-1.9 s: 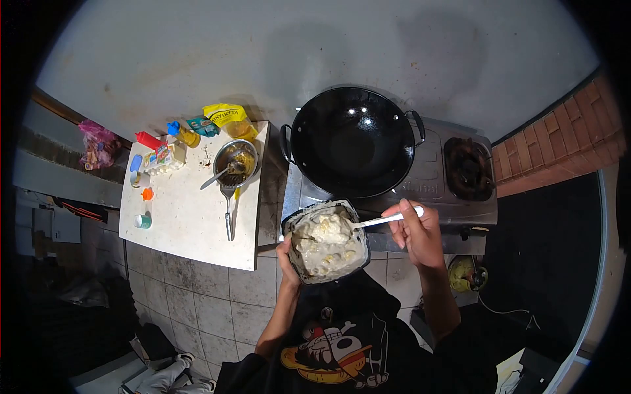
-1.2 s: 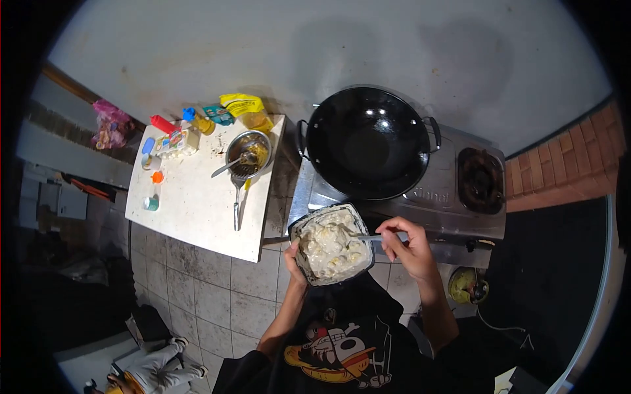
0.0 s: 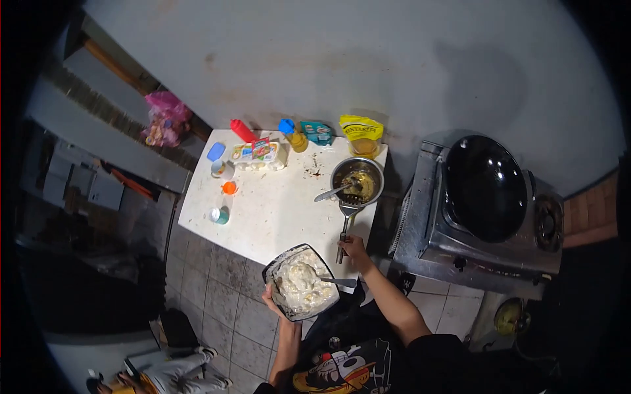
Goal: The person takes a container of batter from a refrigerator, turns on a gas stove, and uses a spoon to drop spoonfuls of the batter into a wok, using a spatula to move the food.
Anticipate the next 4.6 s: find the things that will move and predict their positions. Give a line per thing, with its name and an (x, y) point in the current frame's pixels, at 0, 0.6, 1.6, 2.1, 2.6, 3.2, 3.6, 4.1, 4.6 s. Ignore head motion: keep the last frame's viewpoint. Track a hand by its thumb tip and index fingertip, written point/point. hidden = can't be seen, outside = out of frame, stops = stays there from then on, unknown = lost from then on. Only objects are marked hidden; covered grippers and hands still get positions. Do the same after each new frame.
square container of batter: (301, 283) (340, 253) (414, 280) (414, 282) (419, 281) (433, 281) (435, 280) (428, 283) (412, 287)
metal batter spoon: (326, 281) (363, 260) (434, 280) (434, 283) (439, 285) (451, 286) (453, 287) (447, 289) (433, 290)
slotted metal spatula: (346, 225) (446, 278) (522, 216) (535, 223) (573, 235) (569, 241) (563, 245) (554, 230) (522, 215)
left hand: (263, 287)/(278, 269) (308, 239)/(334, 226) (383, 276)/(403, 260) (382, 279)/(402, 262) (389, 275)/(409, 260) (407, 272)/(426, 259) (410, 271)/(427, 258) (401, 275)/(419, 262) (382, 284)/(398, 268)
right hand: (337, 241)/(340, 240) (448, 317)/(443, 308) (521, 224)/(524, 218) (535, 227)/(537, 220) (572, 245)/(576, 238) (563, 256)/(562, 261) (556, 263)/(548, 272) (550, 243)/(542, 256) (522, 228)/(524, 218)

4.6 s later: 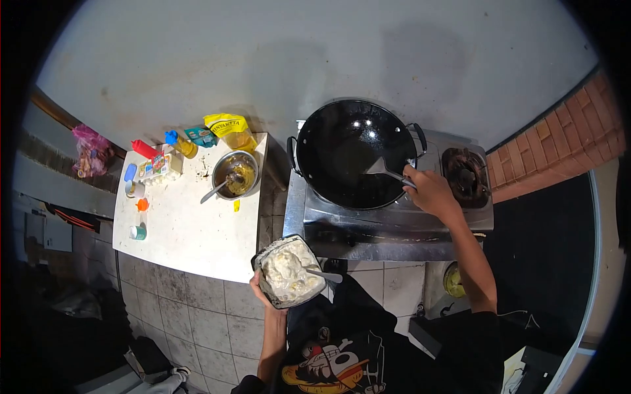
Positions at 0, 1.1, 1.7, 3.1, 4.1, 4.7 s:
square container of batter: (289, 272) (290, 260) (289, 267) (288, 269) (253, 288) (230, 301)
metal batter spoon: (314, 273) (316, 261) (316, 264) (313, 267) (278, 289) (253, 304)
slotted metal spatula: (389, 173) (423, 170) (370, 158) (390, 170) (345, 212) (342, 192)
left hand: (252, 272)/(271, 254) (253, 258)/(273, 241) (253, 276)/(268, 256) (252, 276)/(268, 253) (218, 289)/(236, 272) (200, 300)/(216, 286)
right hand: (409, 189)/(411, 176) (441, 186)/(441, 171) (387, 168)/(381, 156) (414, 175)/(416, 175) (378, 217)/(378, 218) (371, 219)/(370, 207)

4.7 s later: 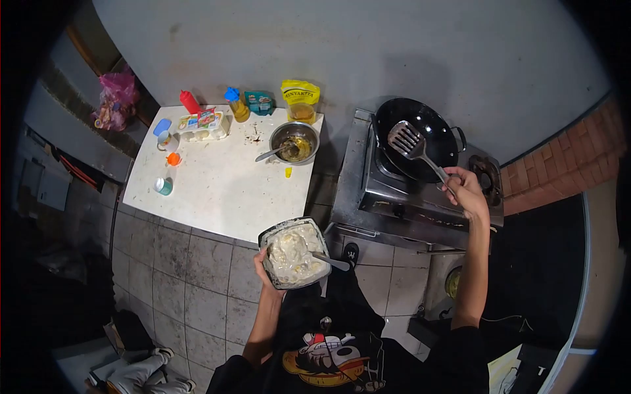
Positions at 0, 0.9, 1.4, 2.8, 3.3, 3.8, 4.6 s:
square container of batter: (295, 253) (356, 229) (377, 224) (389, 229) (399, 230) (396, 234) (380, 245)
metal batter spoon: (321, 257) (384, 235) (403, 226) (414, 230) (422, 233) (421, 236) (407, 248)
slotted metal spatula: (425, 158) (459, 162) (458, 161) (471, 173) (463, 187) (456, 178) (460, 171)
left hand: (260, 250)/(280, 237) (326, 215)/(347, 208) (349, 219)/(365, 208) (365, 227)/(374, 214) (375, 224)/(387, 213) (372, 228)/(382, 218) (352, 240)/(364, 229)
right hand: (446, 179)/(443, 172) (474, 172)/(477, 166) (477, 173)/(479, 167) (492, 189)/(494, 182) (477, 204)/(480, 197) (472, 197)/(475, 189) (453, 205)/(455, 196)

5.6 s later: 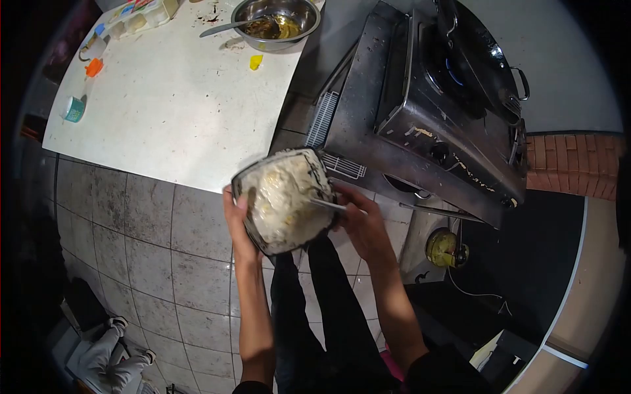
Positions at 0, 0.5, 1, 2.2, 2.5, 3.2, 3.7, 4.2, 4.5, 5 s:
square container of batter: (284, 201) (229, 144) (222, 133) (222, 133) (222, 133) (222, 133) (222, 133) (217, 144) (224, 191) (415, 254)
metal batter spoon: (323, 203) (263, 154) (259, 143) (259, 143) (259, 143) (259, 143) (252, 141) (256, 156) (271, 217) (525, 314)
slotted metal spatula: (521, 124) (521, 124) (521, 124) (503, 128) (503, 127) (520, 121) stops
left hand: (240, 196)/(244, 184) (195, 136)/(198, 141) outside (444, 2)/outside (445, 1)/(426, 1) (353, 153)/(349, 139) (164, 165)/(164, 155) (157, 153)/(183, 141) (158, 209)/(190, 185) (317, 227)/(397, 170)
right hand: (342, 205)/(334, 191) (260, 161)/(270, 152) (472, 181)/(458, 164) (504, 153)/(510, 144) (502, 156)/(510, 143) (404, 178)/(405, 167) (252, 153)/(259, 139) (253, 148)/(257, 143) (278, 210)/(278, 197) (521, 302)/(502, 320)

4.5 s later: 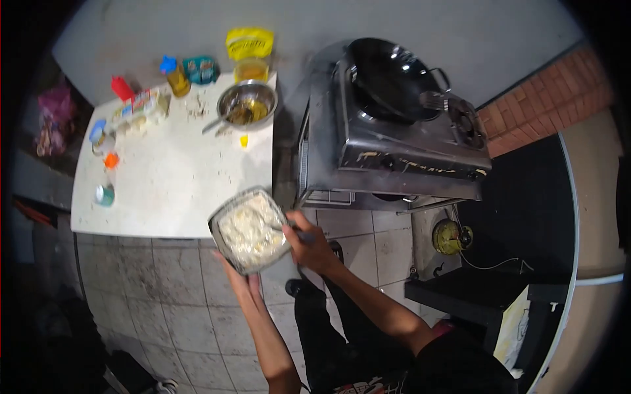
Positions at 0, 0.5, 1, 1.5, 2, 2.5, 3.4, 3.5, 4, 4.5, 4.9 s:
square container of batter: (251, 230) (362, 226) (412, 162) (409, 127) (412, 122) (401, 128) (404, 112) (402, 109) (408, 99) (402, 97) (398, 94)
metal batter spoon: (283, 230) (441, 236) (507, 149) (484, 109) (458, 103) (449, 98) (465, 79) (464, 79) (468, 73) (462, 78) (478, 64)
left hand: (212, 250)/(227, 233) (297, 217)/(336, 187) (369, 131)/(403, 128) (356, 107)/(393, 95) (376, 98)/(393, 99) (357, 113)/(386, 103) (365, 97)/(381, 95) (368, 100)/(386, 95) (385, 85)/(387, 85) unknown
right hand: (286, 226)/(284, 221) (440, 231)/(436, 248) (503, 162)/(502, 164) (485, 116)/(483, 125) (461, 105)/(461, 124) (459, 96)/(455, 113) (474, 75)/(470, 95) (475, 75)/(470, 94) (478, 74)/(472, 89) (470, 78)/(464, 93) (494, 67)/(487, 78)

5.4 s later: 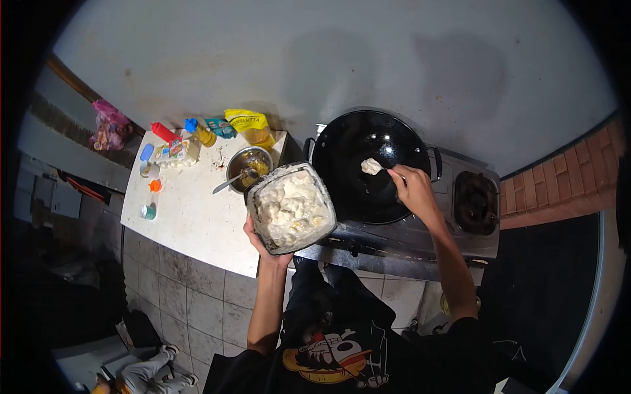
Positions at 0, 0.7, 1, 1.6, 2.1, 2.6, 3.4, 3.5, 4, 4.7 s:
square container of batter: (291, 208) (302, 208) (300, 203) (311, 181) (344, 183) (343, 181) (341, 176) (340, 176) (320, 168) (307, 176)
metal batter spoon: (385, 169) (395, 164) (387, 172) (419, 169) (382, 193) (366, 196) (378, 179) (375, 179) (417, 171) (390, 168)
left hand: (244, 214)/(269, 191) (257, 211)/(282, 191) (254, 203)/(279, 186) (272, 175)/(301, 164) (307, 170)/(339, 164) unknown
right hand: (392, 171)/(398, 176) (400, 168)/(406, 176) (392, 176)/(399, 183) (447, 178)/(429, 188) (395, 199)/(392, 203) (388, 192)/(374, 212) (404, 179)/(389, 197) (401, 179)/(386, 195) (450, 176)/(428, 190) (396, 170)/(400, 181)

